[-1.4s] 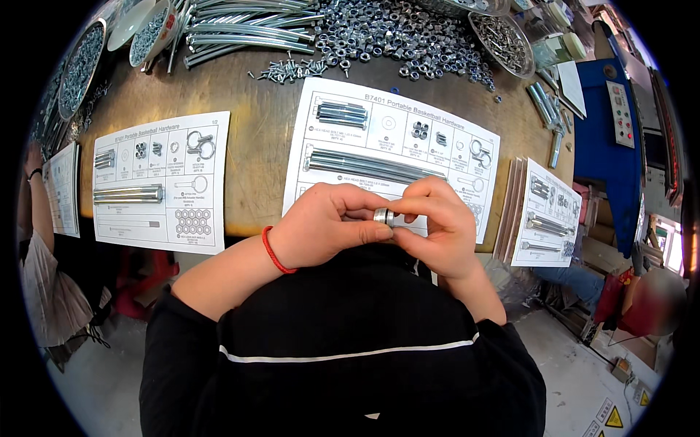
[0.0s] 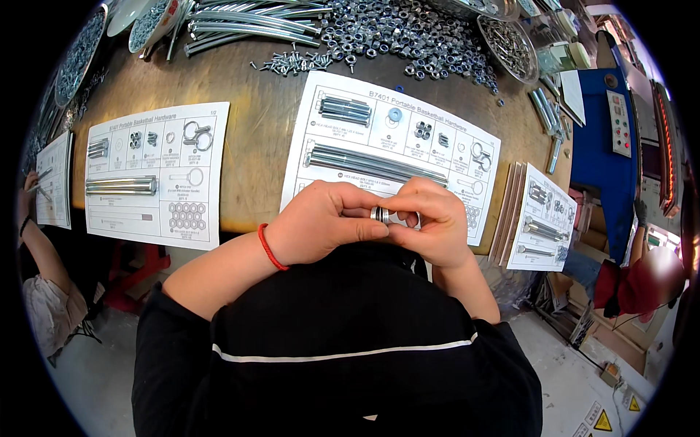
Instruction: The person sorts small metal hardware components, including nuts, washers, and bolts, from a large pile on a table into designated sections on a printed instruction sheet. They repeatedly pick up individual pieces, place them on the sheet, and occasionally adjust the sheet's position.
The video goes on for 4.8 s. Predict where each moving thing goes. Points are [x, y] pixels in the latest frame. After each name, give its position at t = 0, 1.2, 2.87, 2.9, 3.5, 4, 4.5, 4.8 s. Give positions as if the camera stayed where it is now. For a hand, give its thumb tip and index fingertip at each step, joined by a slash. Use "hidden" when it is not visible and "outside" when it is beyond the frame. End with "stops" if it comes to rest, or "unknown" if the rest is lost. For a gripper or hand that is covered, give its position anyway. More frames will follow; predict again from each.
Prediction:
stack of silver washers: [380, 214] [363, 199] [220, 223] [233, 201] hidden hidden hidden hidden
left hand: [379, 232]/[388, 212] [366, 219]/[375, 200] [223, 239]/[239, 215] [238, 243]/[256, 214] [336, 108]/[330, 90] [401, 86]/[392, 81] [413, 80]/[403, 76] [401, 79]/[394, 66]
right hand: [388, 226]/[379, 204] [384, 215]/[369, 188] [225, 211]/[211, 202] [244, 204]/[231, 193] [460, 89]/[458, 84] [420, 95]/[424, 82] [427, 90]/[429, 87] [416, 99]/[418, 85]

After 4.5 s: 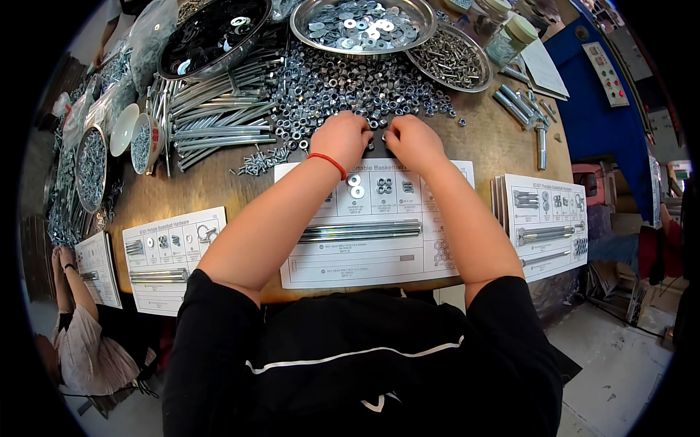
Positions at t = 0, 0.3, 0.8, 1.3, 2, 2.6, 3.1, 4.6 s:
handful of lock nuts: [364, 133] [357, 130] [363, 135] [444, 240] [439, 245] stops
handful of lock nuts: [386, 135] [384, 141] [398, 137] [453, 243] stops
handful of lock nuts: hidden hidden hidden hidden [385, 121] [380, 129] [407, 158] [442, 252]
handful of lock nuts: hidden hidden hidden hidden [406, 110] [401, 121] [463, 215] [458, 251]
left hand: [369, 136]/[362, 134] [360, 139]/[351, 127] [367, 143]/[363, 134] [436, 250]/[435, 243] [386, 137]/[384, 130] [382, 135]/[374, 133] [410, 165]/[405, 155] [403, 126]/[392, 116]
right hand: [387, 139]/[391, 134] [378, 153]/[376, 138] [400, 141]/[398, 129] [456, 249]/[454, 239] [405, 122]/[405, 107] [397, 129]/[400, 120] [460, 221]/[464, 210] [424, 122]/[426, 108]

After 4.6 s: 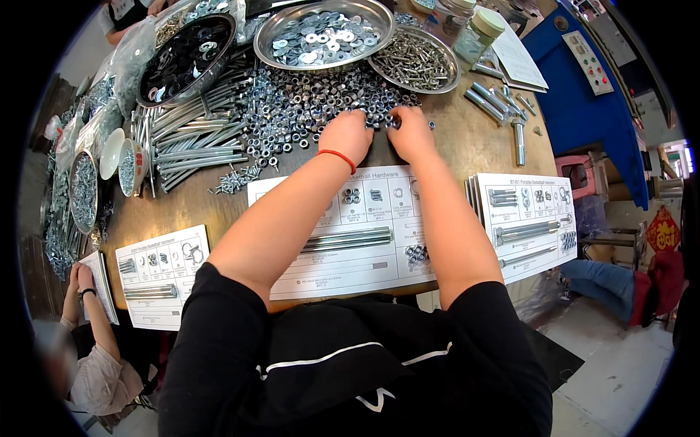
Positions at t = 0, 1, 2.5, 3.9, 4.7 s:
handful of lock nuts: [369, 123] [381, 153] [413, 267] stops
handful of lock nuts: [394, 121] [401, 151] [436, 267] stops
metal pin with pull ring: hidden hidden hidden [424, 68] [425, 108]
left hand: [370, 134]/[358, 125] [371, 154]/[363, 154] [408, 278]/[408, 251] [311, 270]/[300, 236] [330, 219]/[324, 195]
right hand: [391, 128]/[393, 114] [397, 156]/[396, 144] [432, 278]/[444, 264] [428, 72]/[421, 68] [428, 102]/[433, 102]

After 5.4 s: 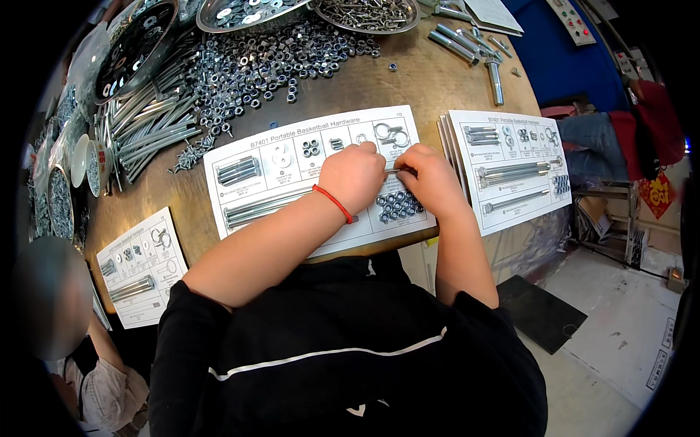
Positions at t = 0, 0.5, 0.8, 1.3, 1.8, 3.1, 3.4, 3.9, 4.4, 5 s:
printed hardware sheet: [315, 180] [315, 180] [315, 180] [315, 180] [315, 180] [317, 188] [310, 191] [303, 213] [301, 232] [312, 232]
long thin hex bolt: hidden hidden [140, 155] [145, 133] [313, 231] [507, 218] stops
left hand: [382, 175]/[372, 174] [251, 193]/[243, 180] [166, 155]/[161, 144] [146, 152]/[149, 141] [274, 252]/[272, 237] [207, 214]/[217, 198] [192, 228]/[196, 209] [177, 245]/[185, 223] [172, 247]/[180, 221] [184, 232]/[194, 206]
right hand: [402, 173]/[401, 164] [401, 174]/[402, 168] [405, 174]/[406, 156] [372, 164]/[373, 146] [351, 228]/[346, 223] [427, 183]/[432, 168] [427, 197]/[436, 176] [419, 240]/[430, 215] [413, 275]/[426, 249] [417, 282]/[430, 259]

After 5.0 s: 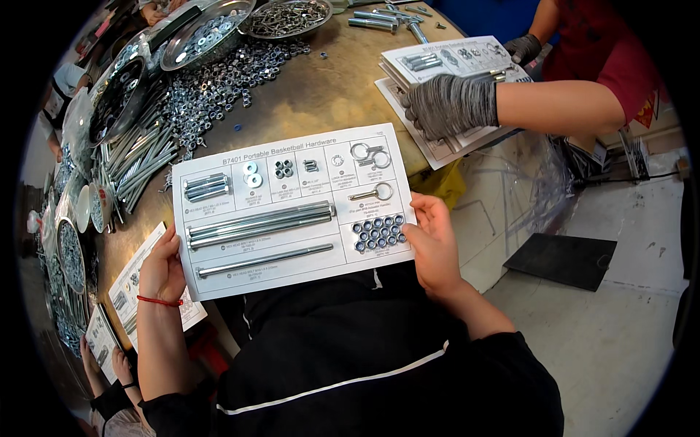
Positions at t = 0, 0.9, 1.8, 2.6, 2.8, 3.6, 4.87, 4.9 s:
printed hardware sheet: [291, 210] [455, 127] [469, 116] [470, 107] stops
printed hardware sheet: [133, 286] [133, 286] [133, 286] [152, 304] [172, 286] [244, 205] [264, 197] [264, 197]
left hand: [177, 237]/[185, 216] [386, 140]/[381, 130] [307, 162]/[300, 143] [153, 360]/[153, 354] [170, 352]/[170, 347] [231, 296]/[218, 298] [233, 278]/[221, 269] [232, 278]/[220, 270]
right hand: [405, 229]/[411, 202] [535, 113]/[535, 108] [523, 77]/[525, 73] [192, 221]/[185, 203] [222, 185]/[219, 168] [247, 107]/[247, 97] [292, 236]/[280, 228] [307, 225]/[297, 215]

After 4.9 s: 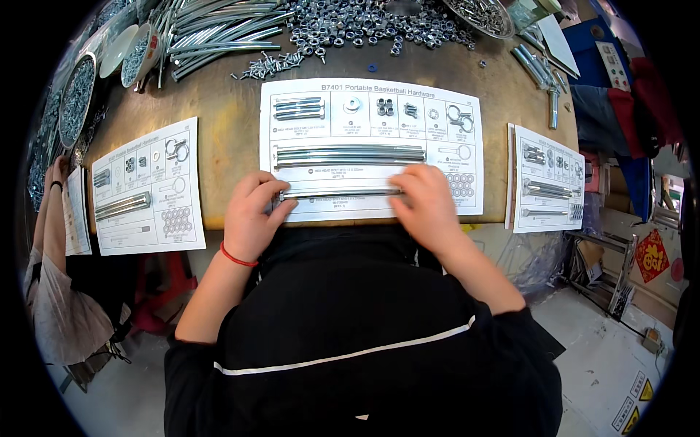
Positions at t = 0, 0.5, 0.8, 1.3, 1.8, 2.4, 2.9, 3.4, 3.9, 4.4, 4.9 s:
stack of silver washers: hidden hidden outside outside [321, 95] [363, 177] [366, 193] [333, 190] [324, 182] [331, 212] [224, 240]
left hand: [290, 203]/[283, 190] [277, 203]/[259, 179] [272, 199]/[262, 184] [275, 201]/[268, 187] [283, 73]/[321, 63] [370, 189]/[376, 177] [368, 213]/[376, 194] [338, 207]/[346, 191] [332, 198]/[337, 181] [335, 231]/[340, 216] [227, 258]/[231, 231]
right hand: [397, 196]/[395, 183] [460, 70]/[463, 61] outside outside [329, 103]/[319, 90] [380, 191]/[367, 165] [375, 197]/[371, 169] [359, 143]/[372, 125] [362, 166]/[363, 135] [342, 220]/[326, 203] [177, 201]/[156, 191]

